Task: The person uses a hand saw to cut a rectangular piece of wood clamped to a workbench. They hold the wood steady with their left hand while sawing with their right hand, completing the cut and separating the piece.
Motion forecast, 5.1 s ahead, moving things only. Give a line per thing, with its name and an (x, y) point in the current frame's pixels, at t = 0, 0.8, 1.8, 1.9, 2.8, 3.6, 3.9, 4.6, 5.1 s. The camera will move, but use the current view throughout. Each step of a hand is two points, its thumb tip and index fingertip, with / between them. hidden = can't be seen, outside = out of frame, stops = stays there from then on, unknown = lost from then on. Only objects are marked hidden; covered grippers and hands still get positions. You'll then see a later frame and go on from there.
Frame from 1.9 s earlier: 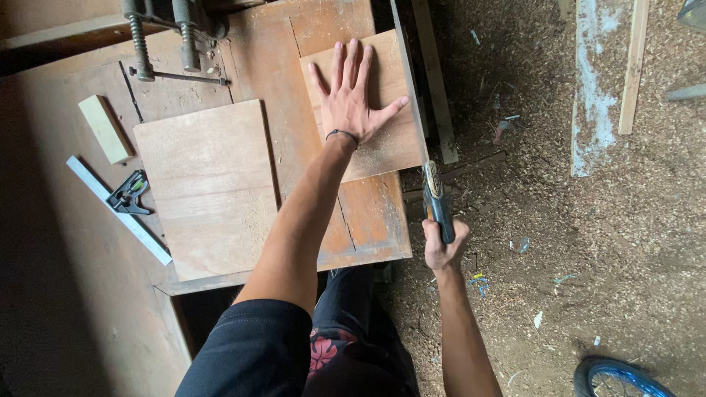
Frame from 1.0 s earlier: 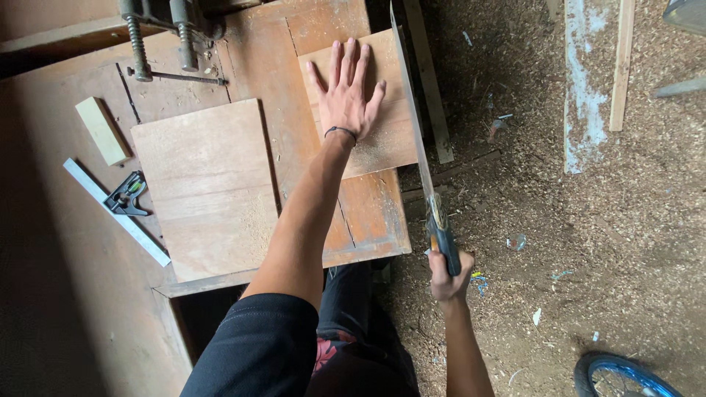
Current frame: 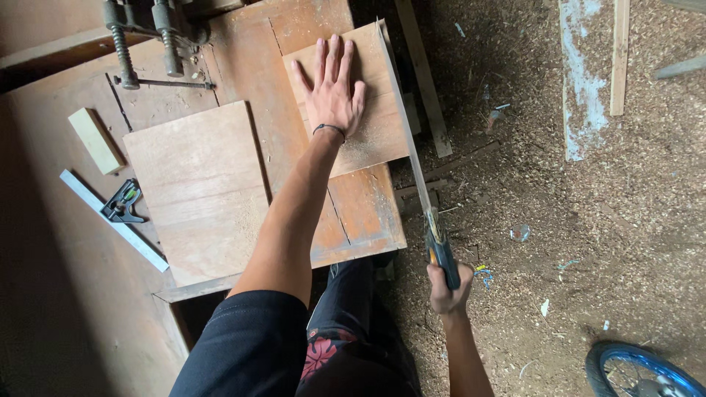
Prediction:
hand saw with black and yellow handle: (418, 176) (411, 163) (407, 148) (400, 121) (403, 125) (413, 158) (419, 156) (405, 119) (405, 130)
right hand: (435, 264)/(437, 279) (429, 255)/(429, 267) (422, 235)/(425, 250) (414, 219)/(418, 231) (416, 214)/(424, 230) (431, 246)/(436, 260) (442, 244)/(442, 257) (425, 210)/(425, 221) (428, 219)/(431, 234)

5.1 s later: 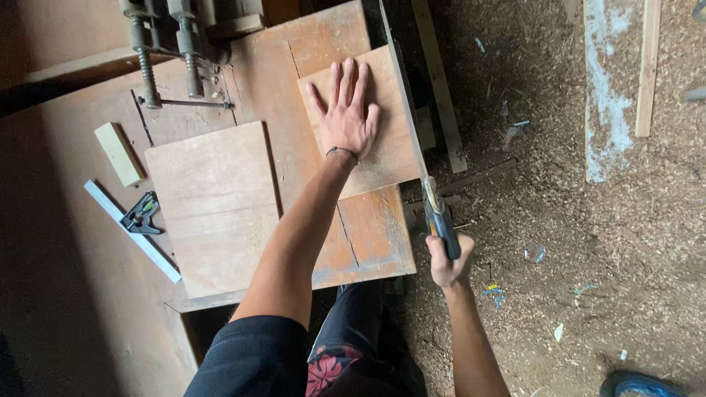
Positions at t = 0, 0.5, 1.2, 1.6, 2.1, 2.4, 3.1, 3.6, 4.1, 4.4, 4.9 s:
hand saw with black and yellow handle: (418, 149) (417, 156) (428, 183) (432, 205) (428, 184) (421, 142) (436, 193) (440, 198) (439, 202) (417, 108) (428, 131)
smaller plywood board: (362, 124) (361, 123) (363, 120) (364, 120) (364, 118) (365, 120) (366, 121) (366, 119) (368, 124) (367, 125) (379, 135)
left hand: (372, 106)/(363, 62) (376, 103)/(363, 63) (374, 103)/(363, 62) (376, 102)/(363, 62) (377, 100)/(364, 60) (376, 104)/(365, 62) (378, 103)/(367, 61) (378, 101)/(364, 59) (378, 102)/(366, 62) (378, 106)/(366, 64) (393, 117)/(391, 74)
right hand: (437, 239)/(440, 255) (435, 252)/(445, 250) (443, 275)/(440, 281) (449, 299)/(446, 307) (443, 276)/(443, 288) (439, 244)/(447, 254) (454, 281)/(451, 291) (465, 304)/(462, 321) (459, 298)/(457, 315) (426, 197)/(431, 219) (425, 216)/(422, 233)

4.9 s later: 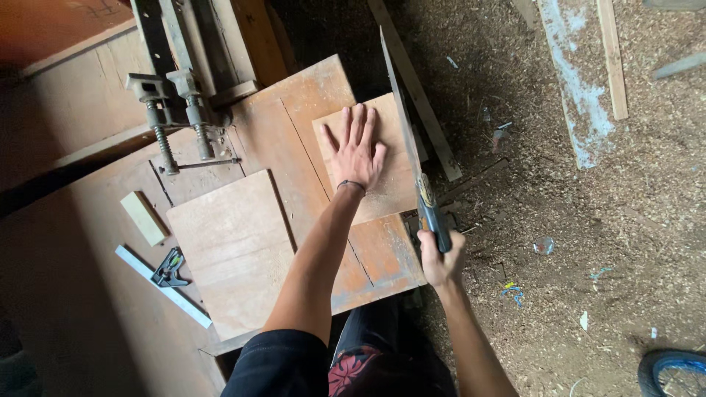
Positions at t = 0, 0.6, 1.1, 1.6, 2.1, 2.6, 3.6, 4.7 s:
hand saw with black and yellow handle: (413, 152) (400, 131) (414, 149) (418, 143) (412, 131) (417, 141) stops
smaller plywood board: (370, 161) (366, 152) (370, 159) (373, 150) (368, 147) stops
left hand: (379, 143)/(370, 106) (372, 133)/(352, 101) (383, 143)/(374, 107) (382, 139)/(376, 107) (380, 134)/(368, 103) stops
right hand: (423, 230)/(423, 245) (418, 208)/(423, 226) (423, 229)/(425, 246) (426, 229)/(428, 247) (422, 208)/(423, 225) (437, 217)/(437, 232) (430, 220)/(430, 234) (428, 216)/(430, 233)

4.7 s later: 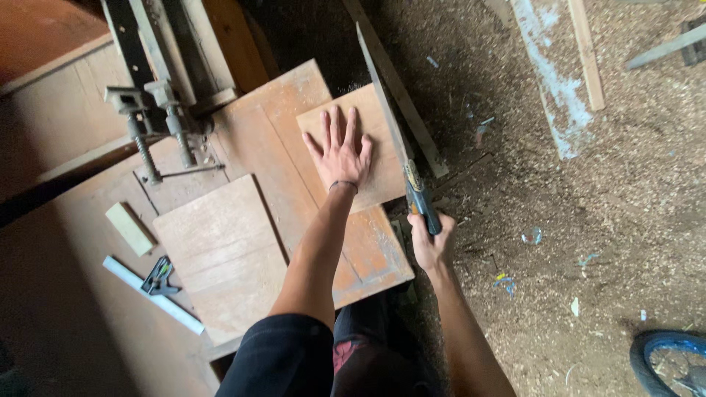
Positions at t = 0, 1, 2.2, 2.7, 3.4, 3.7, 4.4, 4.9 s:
hand saw with black and yellow handle: (398, 141) (410, 168) (414, 148) (408, 145) (427, 96) (434, 55) (409, 134) (413, 152)
left hand: (366, 138)/(352, 108) (365, 134)/(350, 105) (376, 143)/(369, 111) (375, 140)/(365, 109) stops
right hand: (416, 215)/(419, 232) (437, 249)/(442, 267) (430, 220)/(428, 231) (420, 218)/(421, 233) (449, 170)/(444, 177) (455, 140)/(446, 148) (417, 210)/(418, 226) (422, 229)/(422, 243)

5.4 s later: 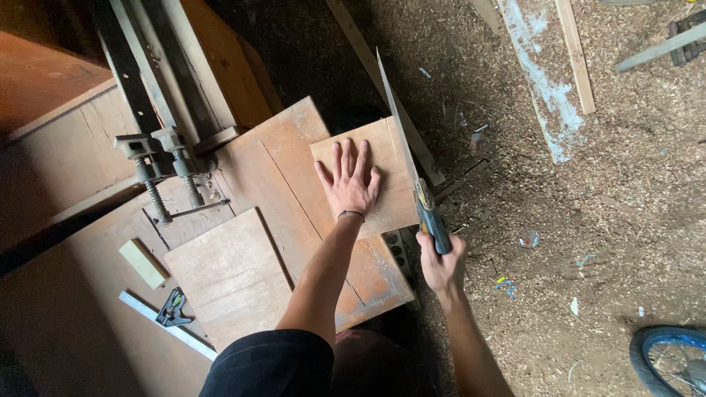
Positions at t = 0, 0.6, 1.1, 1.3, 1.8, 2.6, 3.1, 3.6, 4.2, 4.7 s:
hand saw with black and yellow handle: (409, 160) (405, 156) (413, 167) (417, 168) (415, 165) (407, 177) (390, 191) (383, 185) (375, 174) (399, 213)
smaller plywood board: (364, 179) (365, 178) (371, 181) (369, 180) (371, 181) (366, 188) (350, 206) (346, 202) stops
left hand: (376, 168)/(364, 140) (377, 167)/(365, 139) (383, 172)/(375, 142) (383, 172)/(375, 143) (383, 170)/(373, 140) (378, 176)/(365, 147) (359, 194)/(342, 167) (356, 190)/(336, 165) stops
right hand: (424, 233)/(424, 246) (420, 228)/(418, 237) (426, 239)/(426, 253) (430, 242)/(428, 253) (429, 232)/(427, 245) (419, 247)/(422, 265) (412, 261)/(419, 276) (405, 253)/(410, 265) (402, 235)/(408, 246) (428, 286)/(434, 302)

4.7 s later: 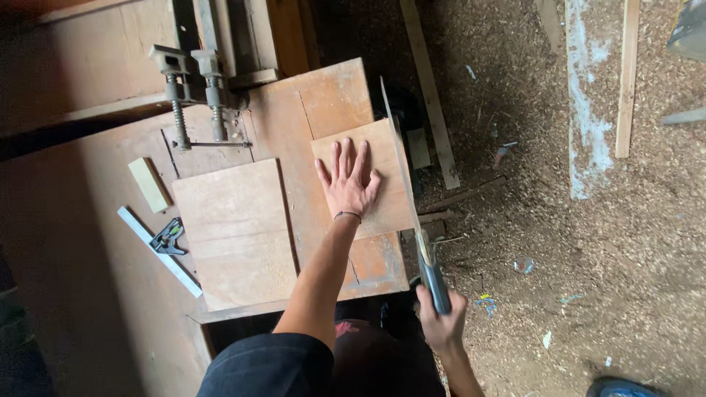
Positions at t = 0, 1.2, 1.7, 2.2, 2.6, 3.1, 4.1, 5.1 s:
hand saw with black and yellow handle: (414, 207) (423, 225) (416, 232) (418, 225) (413, 187) (412, 175) (408, 159) (411, 134)
right hand: (423, 288)/(425, 304) (432, 304)/(432, 320) (421, 306)/(424, 318) (424, 302)/(424, 311) (417, 268)/(421, 286) (420, 257)/(422, 272) (411, 236)/(414, 251) (410, 213)/(415, 232)

